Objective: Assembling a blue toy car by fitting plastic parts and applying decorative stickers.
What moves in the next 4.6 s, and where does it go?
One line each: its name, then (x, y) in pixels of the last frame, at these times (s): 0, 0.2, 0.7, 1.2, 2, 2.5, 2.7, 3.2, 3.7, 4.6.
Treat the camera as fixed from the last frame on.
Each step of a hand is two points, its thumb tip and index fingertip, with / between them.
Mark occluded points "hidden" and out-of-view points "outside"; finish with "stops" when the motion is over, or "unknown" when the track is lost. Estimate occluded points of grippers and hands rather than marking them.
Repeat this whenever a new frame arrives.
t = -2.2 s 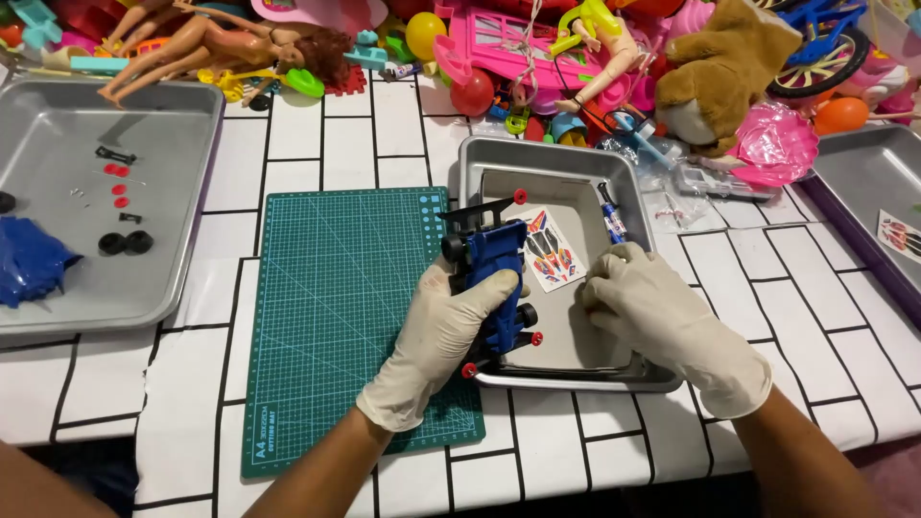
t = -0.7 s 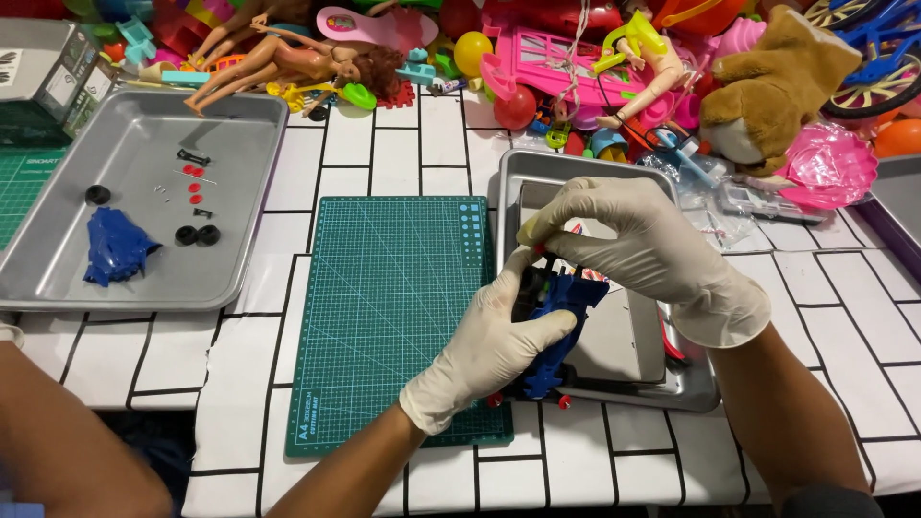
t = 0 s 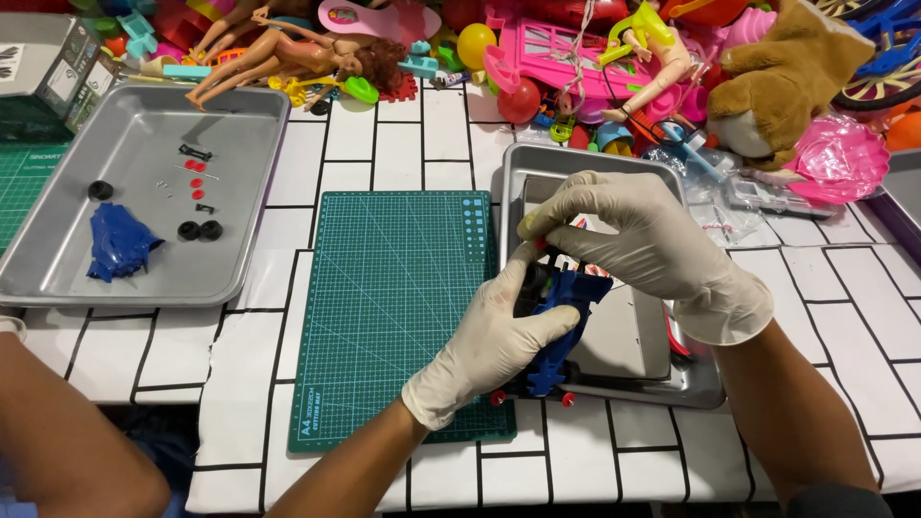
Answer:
blue toy car: (557, 322) (557, 321) (555, 320) (520, 275) (525, 277) (529, 282) (534, 289) (550, 298) stops
small red guide roller: (541, 245) (540, 243) (539, 238) (461, 206) (468, 216) (469, 226) (466, 240) (484, 260) (485, 263) (496, 269)
left hand: (572, 311)/(566, 236) (574, 311)/(565, 238) (570, 306)/(560, 225) (540, 257)/(506, 215) (537, 260)/(501, 215) (550, 268)/(514, 225) (556, 276)/(514, 235) (580, 291)/(539, 207) (568, 291)/(533, 200) (576, 301)/(538, 211)
right hand: (540, 237)/(525, 235) (539, 238)/(525, 233) (546, 243)/(529, 216) (630, 299)/(637, 290) (612, 280)/(622, 273) (574, 272)/(563, 261) (574, 267)/(564, 265) (596, 200)/(601, 189) (561, 206)/(571, 193) (564, 212)/(566, 211)

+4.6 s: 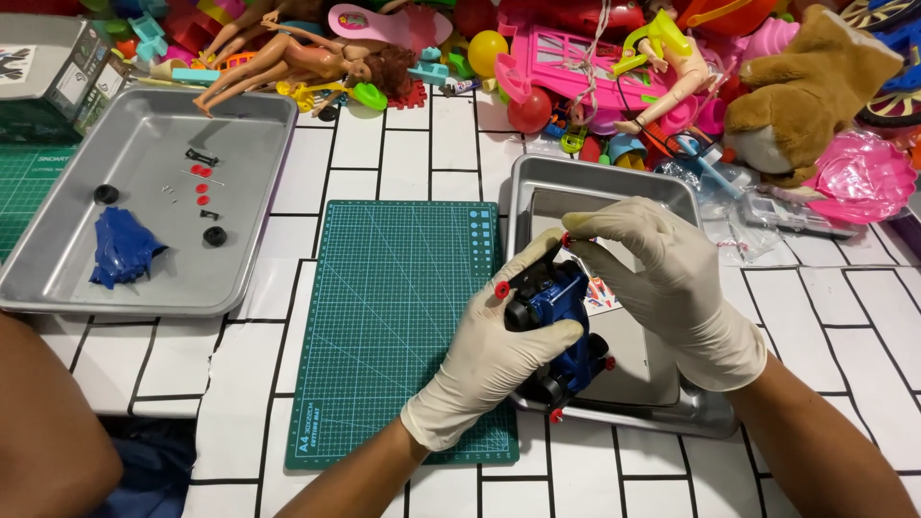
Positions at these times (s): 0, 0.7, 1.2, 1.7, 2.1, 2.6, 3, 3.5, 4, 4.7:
small red guide roller: (502, 289) (507, 290) (513, 292) (522, 295) stops
left hand: (585, 326)/(547, 230) (591, 328)/(560, 238) (590, 332)/(559, 238) (586, 334)/(566, 234) stops

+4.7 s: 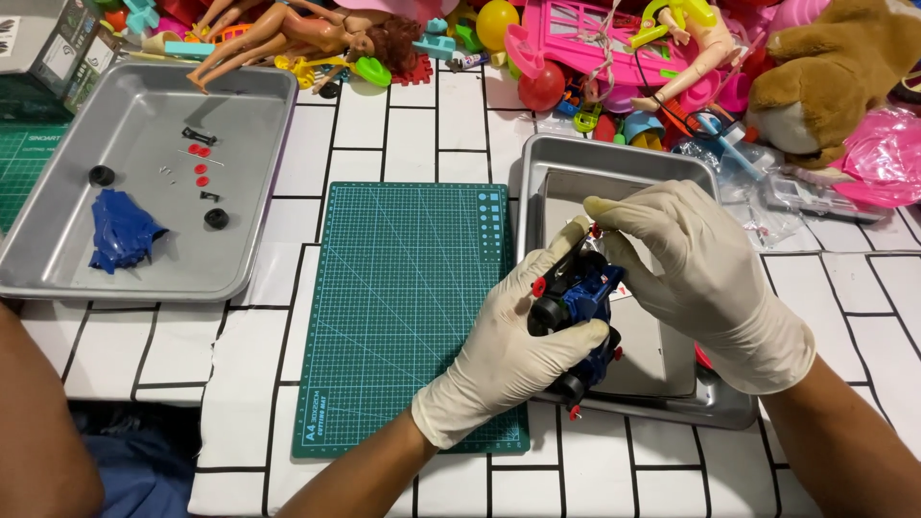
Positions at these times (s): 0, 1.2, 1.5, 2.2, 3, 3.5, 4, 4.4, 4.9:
blue toy car: (580, 319) (580, 324) (580, 320) (582, 323) (580, 320) (558, 312) (554, 314) stops
small red guide roller: (538, 286) (540, 291) (534, 288) (538, 290) (525, 279) (508, 246) (504, 245) (507, 246) (500, 240)
left hand: (598, 325)/(583, 220) (599, 333)/(586, 225) (598, 325)/(589, 223) (600, 333)/(586, 239) (592, 320)/(579, 236) (573, 293)/(551, 246) (574, 292)/(551, 240) (573, 294)/(555, 245) (568, 291)/(545, 230)
right hand: (600, 227)/(605, 211) (593, 236)/(592, 207) (614, 226)/(602, 199) (608, 236)/(585, 222) (616, 240)/(623, 176) (664, 350)/(641, 313) (686, 340)/(657, 331) (676, 346)/(656, 334) (592, 285)/(595, 259)

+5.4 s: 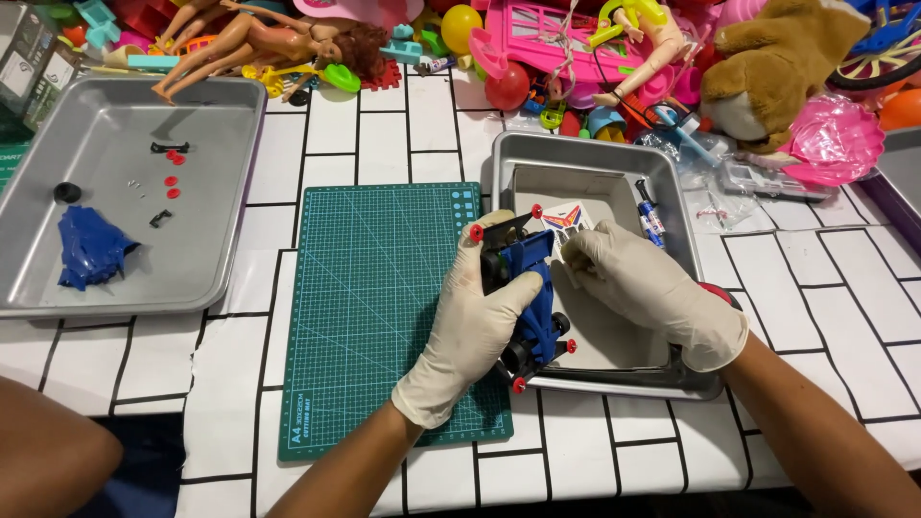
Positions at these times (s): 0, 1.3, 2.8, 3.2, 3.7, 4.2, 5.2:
blue toy car: (524, 299) (528, 279) (504, 277) (504, 278) (501, 281) stops
small red guide roller: (476, 233) (486, 255) (492, 265) stops
left hand: (540, 282)/(517, 221) (543, 273)/(500, 186) (535, 272)/(491, 190) (538, 274)/(498, 185) (535, 271)/(495, 184) (534, 269)/(495, 186) (540, 276)/(500, 191)
right hand: (578, 279)/(571, 258) (581, 221)/(605, 194) (505, 255)/(513, 246) (508, 252)/(517, 245) (511, 249)/(517, 241) (508, 256)/(513, 249) (517, 254)/(510, 254)

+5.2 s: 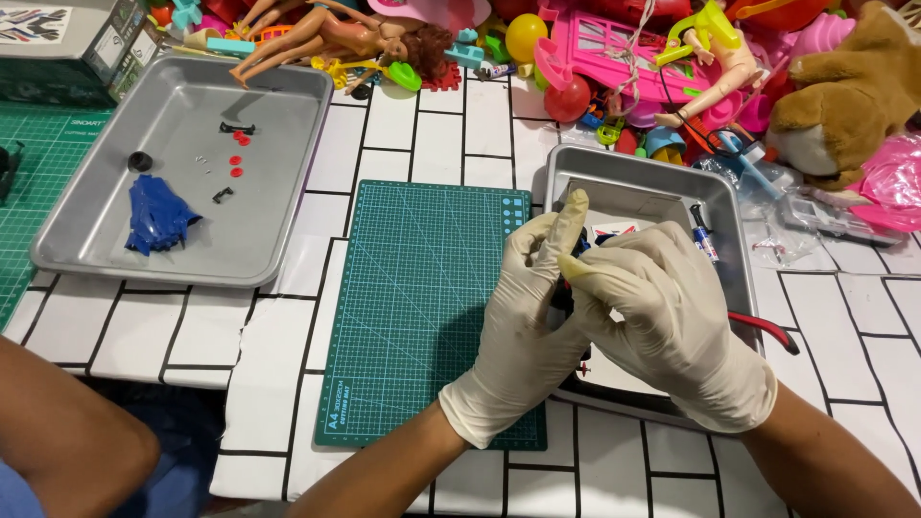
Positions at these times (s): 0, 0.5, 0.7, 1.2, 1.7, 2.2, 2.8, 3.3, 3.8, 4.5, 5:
blue toy car: (563, 296) (569, 288) (564, 292) (565, 300) (565, 294) (570, 302) (587, 270) (585, 278) (578, 277) (562, 253) (619, 220)
small red guide roller: (562, 272) (563, 273) (564, 276) (564, 277) (565, 278) (567, 286) (569, 297) (562, 303) (552, 302) (502, 286) (550, 245)
left hand: (609, 292)/(573, 203) (600, 287)/(569, 202) (605, 294)/(573, 200) (611, 293)/(574, 206) (599, 288)/(569, 200) (616, 297)/(576, 207) (614, 292)/(549, 195) (603, 291)/(554, 199) (598, 296)/(555, 201) (567, 267)/(504, 191) (570, 293)/(515, 188)
right hand: (584, 267)/(581, 266) (585, 267)/(597, 253) (579, 273)/(587, 263) (575, 273)/(571, 258) (582, 270)/(576, 252) (581, 274)/(572, 260) (652, 231)/(641, 207) (632, 252)/(593, 249) (632, 271)/(584, 264) (572, 304)/(559, 210) (625, 272)/(622, 171)

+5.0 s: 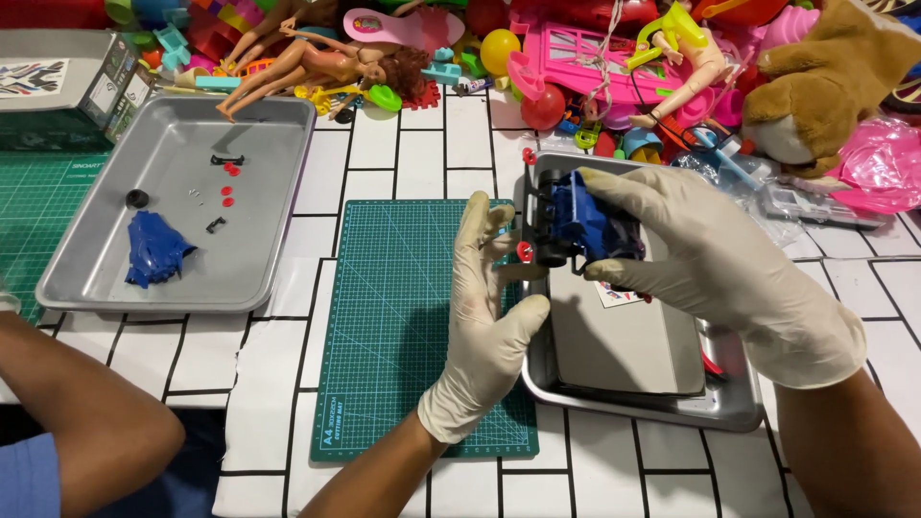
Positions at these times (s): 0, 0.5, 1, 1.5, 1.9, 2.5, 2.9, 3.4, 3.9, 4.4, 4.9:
blue toy car: (587, 223) (586, 254) (581, 257) (581, 259) (575, 266) (585, 257) (563, 214) (559, 220) (556, 220) (554, 211) (533, 216)
small red guide roller: (524, 252) (561, 326) (556, 328) (557, 329) (550, 334) (583, 330) (601, 300) (607, 300) (606, 293) hidden hidden
left hand: (540, 298)/(481, 200) (537, 273)/(549, 256) (558, 277)/(557, 255) (554, 278)/(553, 256) (559, 264)/(557, 253) (557, 278)/(557, 248) (559, 283)/(532, 238) (569, 282)/(533, 241) (560, 280)/(531, 243) (529, 297)/(535, 243) (520, 271)/(518, 243)
right hand: (599, 273)/(584, 177) (615, 267)/(567, 203) (590, 281)/(556, 214) (592, 281)/(558, 216) (594, 283)/(552, 220) (603, 262)/(564, 206) (582, 278)/(586, 228) (576, 254)/(578, 235) (587, 251)/(575, 231) (609, 238)/(588, 216) (596, 249)/(577, 236)

